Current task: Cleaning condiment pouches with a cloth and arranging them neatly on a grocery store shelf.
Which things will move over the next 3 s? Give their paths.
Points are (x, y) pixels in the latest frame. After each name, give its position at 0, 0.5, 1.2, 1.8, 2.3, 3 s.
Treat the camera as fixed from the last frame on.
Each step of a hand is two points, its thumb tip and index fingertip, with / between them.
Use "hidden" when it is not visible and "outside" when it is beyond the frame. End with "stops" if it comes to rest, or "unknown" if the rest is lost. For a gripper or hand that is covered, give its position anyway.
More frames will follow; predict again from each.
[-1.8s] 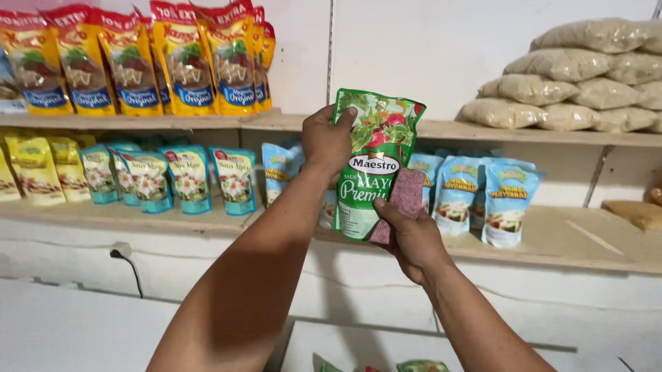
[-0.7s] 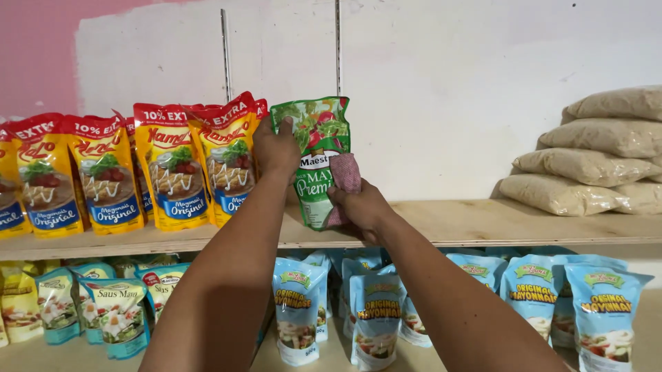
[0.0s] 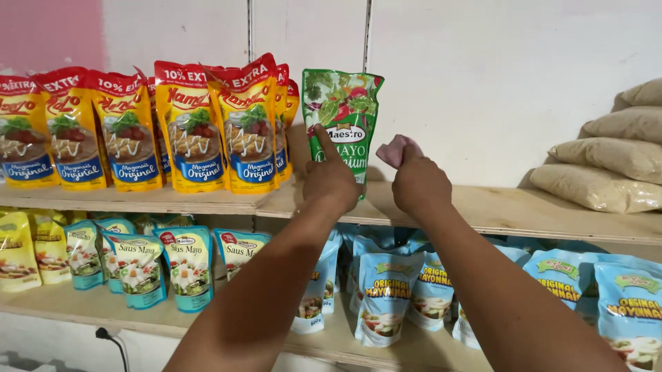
pink cleaning cloth: (396, 152) (352, 184) (348, 190) (367, 172) (448, 189) (422, 153)
left hand: (361, 185)/(312, 128) (349, 175)/(312, 119) (345, 170)/(310, 119) (350, 166)/(315, 123) (331, 143)/(329, 152) (361, 144)/(345, 148)
right hand: (403, 176)/(406, 152) (357, 208)/(362, 203) (361, 211)/(355, 211) (369, 195)/(367, 187) (439, 198)/(443, 201) (439, 173)/(416, 143)

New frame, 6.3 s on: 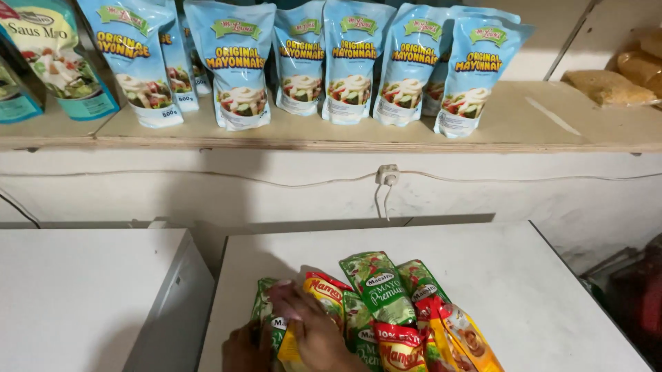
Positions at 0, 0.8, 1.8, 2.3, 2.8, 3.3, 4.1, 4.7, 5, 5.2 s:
pink cleaning cloth: (288, 302) (257, 287) (356, 308) (302, 371) (294, 349) (350, 329) (333, 327) (307, 230) (261, 122) (217, 39)
green Maestro mayo pouch: (271, 318) (255, 291) (331, 319) (313, 359) (289, 367) (309, 357) (310, 306) (257, 196) (192, 61) outside
left hand: (277, 326)/(268, 323) (250, 274)/(260, 269) (311, 258)/(327, 264) (308, 335)/(321, 342) (280, 343)/(298, 348) (300, 326)/(304, 327) (312, 321)/(296, 307) (270, 235)/(228, 196) (217, 107)/(160, 67) (153, 8)/outside
right hand: (293, 327)/(279, 299) (236, 313)/(251, 271) (346, 287)/(376, 277) (294, 370)/(300, 339) (297, 347)/(312, 320) (354, 316)/(344, 329) (309, 329)/(319, 323) (290, 231)/(297, 240) (233, 121)/(245, 135) (182, 32)/(193, 58)

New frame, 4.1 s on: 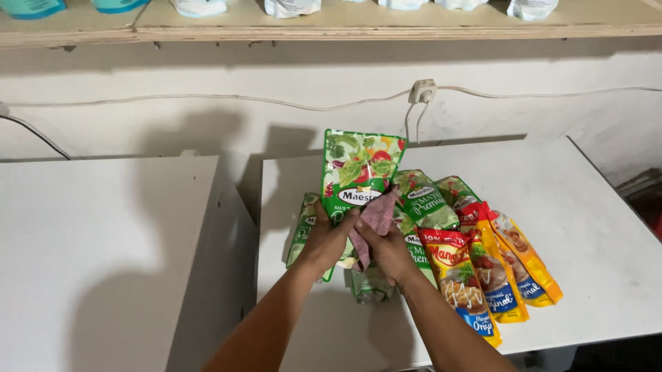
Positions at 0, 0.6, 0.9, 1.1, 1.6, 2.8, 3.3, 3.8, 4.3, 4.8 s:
pink cleaning cloth: (374, 220) (363, 106) outside outside outside outside outside outside outside (289, 102)
green Maestro mayo pouch: (357, 196) (317, 60) outside outside outside outside outside outside outside outside
left hand: (360, 209)/(339, 204) (333, 102)/(280, 70) outside outside outside outside outside outside outside (295, 132)/(285, 117)
right hand: (354, 221)/(360, 219) (346, 107)/(351, 119) outside outside outside outside outside outside outside (311, 121)/(304, 84)

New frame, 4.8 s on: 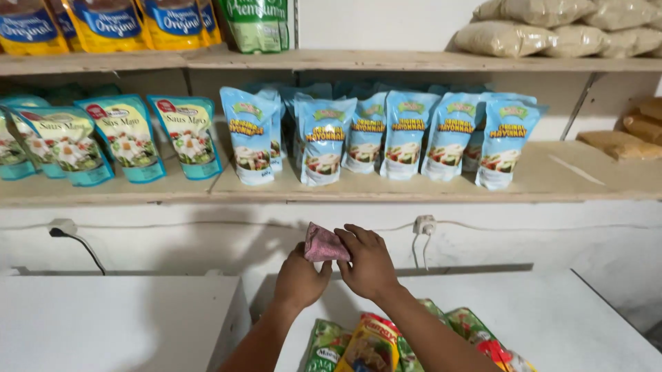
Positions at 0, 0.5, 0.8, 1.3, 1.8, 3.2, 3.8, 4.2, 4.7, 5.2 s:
pink cleaning cloth: (325, 244) (342, 335) outside (309, 366) (336, 347) (367, 334) (359, 252) (337, 143) (307, 28) outside
green Maestro mayo pouch: (326, 349) (326, 371) outside outside (316, 356) (329, 343) (316, 258) (269, 145) (223, 21) outside
left hand: (326, 265)/(318, 252) outside/(308, 369) outside outside (305, 362)/(312, 356) (333, 360)/(304, 331) (319, 257)/(283, 241) (283, 150)/(244, 134) (236, 27)/(193, 17) outside
right hand: (341, 259)/(337, 231) (357, 350)/(351, 324) outside/(344, 359) outside/(306, 357) (336, 363)/(339, 330) (357, 344)/(365, 310) (344, 257)/(336, 252) (313, 150)/(309, 149) (277, 38)/(277, 37) outside

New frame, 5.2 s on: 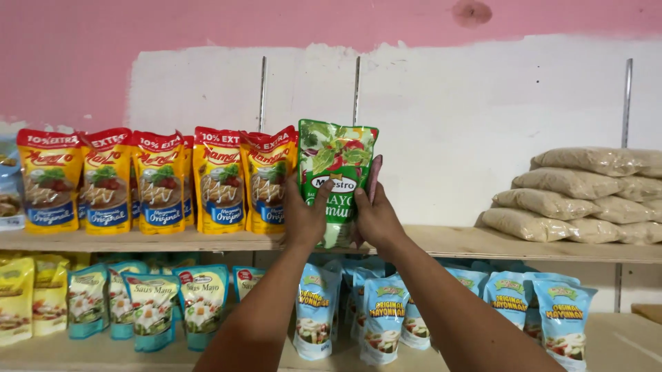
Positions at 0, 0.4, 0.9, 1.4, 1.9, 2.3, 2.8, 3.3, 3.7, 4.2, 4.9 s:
pink cleaning cloth: (373, 184) (362, 181) (348, 196) (342, 203) (343, 278) outside outside outside outside outside outside
left hand: (333, 180)/(309, 171) (326, 180)/(301, 175) (326, 236)/(308, 186) (327, 234)/(310, 191) (347, 310)/(340, 274) outside outside outside outside outside outside
right hand: (358, 190)/(361, 184) (351, 193)/(354, 177) (335, 218)/(346, 193) (337, 229)/(345, 203) (365, 310)/(349, 272) outside outside outside outside outside outside

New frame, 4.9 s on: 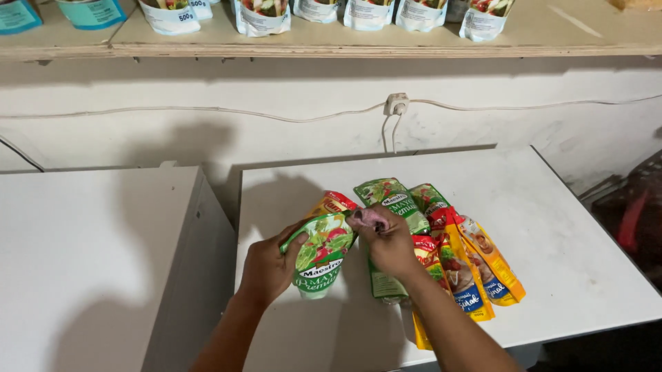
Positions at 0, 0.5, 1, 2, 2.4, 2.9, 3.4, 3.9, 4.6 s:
pink cleaning cloth: (369, 219) (358, 238) (348, 256) (340, 231) (349, 239) (357, 228) (361, 269) (364, 209) outside
green Maestro mayo pouch: (320, 256) (334, 238) (314, 220) (275, 176) (309, 194) (317, 188) (330, 219) (346, 148) outside
left hand: (308, 237)/(315, 221) (318, 212)/(339, 213) (279, 155)/(298, 150) (287, 211)/(279, 202) (314, 236)/(305, 214) (326, 228)/(319, 219) (336, 254)/(327, 246) (331, 199)/(325, 168) outside
right hand: (347, 220)/(352, 218) (361, 209)/(346, 208) (328, 247)/(322, 237) (336, 218)/(336, 228) (329, 223)/(330, 225) (343, 229)/(344, 226) (346, 253)/(348, 247) (354, 191)/(352, 179) outside

